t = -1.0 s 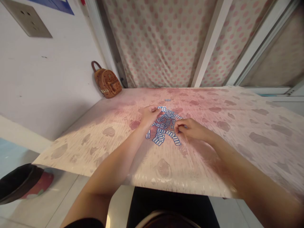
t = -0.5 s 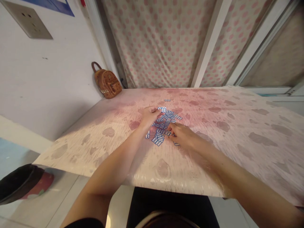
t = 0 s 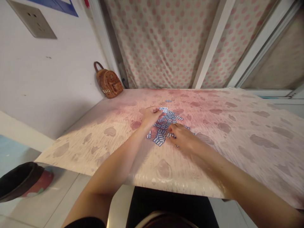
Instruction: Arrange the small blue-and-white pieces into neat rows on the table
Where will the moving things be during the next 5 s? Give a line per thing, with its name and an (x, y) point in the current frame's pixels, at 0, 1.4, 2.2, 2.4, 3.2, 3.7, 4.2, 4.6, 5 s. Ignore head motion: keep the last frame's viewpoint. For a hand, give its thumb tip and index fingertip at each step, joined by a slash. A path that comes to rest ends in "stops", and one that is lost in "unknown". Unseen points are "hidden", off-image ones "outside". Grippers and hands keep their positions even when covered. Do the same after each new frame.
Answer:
stack of blue-and-white labels: (164, 110) (177, 118) (179, 117) (178, 116) (177, 117) (168, 110) (169, 112) (176, 118) (176, 118)
left hand: (164, 110)/(163, 111) (179, 117)/(178, 120) (180, 116)/(178, 119) (179, 115)/(177, 118) (176, 114)/(176, 116) (165, 108)/(165, 110) (166, 110)/(167, 112) (177, 116)/(177, 118) (178, 115)/(178, 118)
right hand: (172, 136)/(169, 133) (184, 118)/(186, 123) (180, 120)/(180, 114) (181, 120)/(177, 114) (180, 117)/(181, 119) (174, 129)/(171, 127) (182, 118)/(179, 119) (181, 117)/(181, 115) (180, 117)/(181, 115)

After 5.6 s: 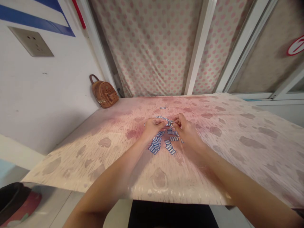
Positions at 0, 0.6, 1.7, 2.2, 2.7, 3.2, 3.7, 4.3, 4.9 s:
stack of blue-and-white labels: (170, 124) (170, 123) (164, 120) (169, 124) (171, 125) (171, 126) (171, 124) (170, 121) (170, 121)
left hand: (170, 122)/(170, 123) (167, 121)/(168, 122) (161, 119)/(162, 120) (166, 122)/(168, 124) (171, 123)/(171, 126) (172, 124)/(172, 126) (168, 122)/(170, 123) (167, 120)/(169, 121) (168, 119)/(169, 120)
right hand: (174, 124)/(173, 122) (172, 125)/(168, 121) (176, 138)/(174, 139) (176, 125)/(174, 129) (175, 125)/(177, 128) (174, 125)/(175, 127) (173, 128)/(170, 121) (174, 124)/(172, 122) (173, 125)/(171, 120)

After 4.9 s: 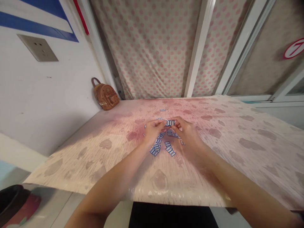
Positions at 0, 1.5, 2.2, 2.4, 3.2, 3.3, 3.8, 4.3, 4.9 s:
stack of blue-and-white labels: (170, 123) (171, 123) (171, 124) (171, 123) (165, 113) stops
right hand: (173, 127)/(171, 122) (173, 123)/(174, 129) (172, 124)/(174, 129) (172, 124)/(173, 127) (198, 120)/(194, 120) (198, 121)/(194, 121) (195, 125)/(190, 126) (195, 124)/(192, 125) (187, 122)/(186, 124)

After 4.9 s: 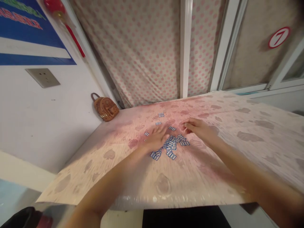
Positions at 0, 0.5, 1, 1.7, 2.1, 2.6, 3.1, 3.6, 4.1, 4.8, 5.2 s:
stack of blue-and-white labels: (159, 124) (159, 124) (157, 122) (175, 124) (180, 117) (174, 118) (176, 118) (176, 118) (169, 125) stops
blue-and-white label piece: hidden hidden hidden hidden (167, 136) (165, 132) (160, 132) (170, 137) (163, 126) hidden hidden
left hand: (169, 135)/(168, 127) (166, 133)/(167, 128) (160, 125)/(157, 125) (168, 125)/(167, 122) (167, 141)/(165, 137) (167, 136)/(164, 139) (162, 135)/(161, 136) (172, 141)/(168, 139) (164, 127)/(163, 130) (167, 127)/(168, 129) (168, 127)/(170, 128)
right hand: (182, 124)/(182, 125) (177, 123)/(176, 123) (180, 124)/(178, 124) (179, 124)/(180, 126) (182, 116)/(184, 119) (176, 119)/(178, 122) (180, 119)/(180, 121) (179, 119)/(179, 121) (172, 125)/(175, 126) stops

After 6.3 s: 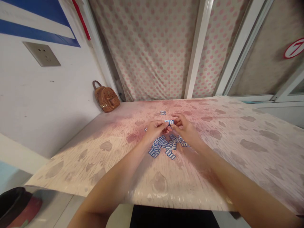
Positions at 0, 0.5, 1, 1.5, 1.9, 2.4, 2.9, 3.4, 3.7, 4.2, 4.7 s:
stack of blue-and-white labels: (171, 122) (170, 122) (170, 124) (170, 123) (160, 118) (157, 116) (157, 117) (158, 116) (157, 117) (166, 123) (169, 126)
left hand: (171, 122)/(170, 129) (170, 122)/(167, 129) (170, 123)/(169, 127) (166, 122)/(166, 123) (156, 118)/(157, 119) (154, 116)/(155, 117) (153, 116)/(155, 117) (154, 116)/(155, 117) (153, 116)/(155, 117) (163, 122)/(163, 124) (166, 124)/(167, 126)
right hand: (172, 125)/(171, 117) (172, 126)/(168, 120) (173, 124)/(173, 126) (174, 124)/(174, 126) (186, 132)/(186, 134) (180, 130)/(174, 130) (174, 139)/(167, 145) (165, 137)/(160, 136) (164, 138)/(162, 137) (174, 126)/(171, 128) (173, 127)/(175, 131)

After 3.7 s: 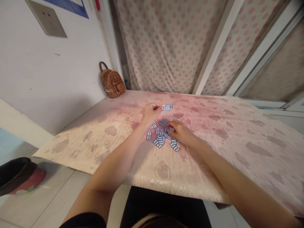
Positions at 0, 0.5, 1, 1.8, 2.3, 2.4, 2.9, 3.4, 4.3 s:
stack of blue-and-white labels: (166, 108) (174, 116) (177, 119) (177, 120) (178, 118) (179, 118) (177, 118) (181, 116) (180, 116)
blue-and-white label piece: hidden hidden hidden hidden hidden hidden hidden (153, 121) (166, 118)
left hand: (162, 107)/(163, 108) (171, 114)/(171, 117) (174, 117)/(174, 119) (175, 119)/(176, 119) (174, 116)/(174, 117) (175, 116)/(174, 117) (176, 116)/(176, 118) (153, 127)/(150, 125) (166, 121)/(163, 121)
right hand: (169, 131)/(167, 129) (182, 120)/(178, 122) (181, 121)/(183, 125) (180, 122)/(182, 125) (178, 123)/(177, 114) (179, 122)/(177, 115) (182, 118)/(180, 121) (184, 116)/(184, 120) (184, 117)/(184, 121)

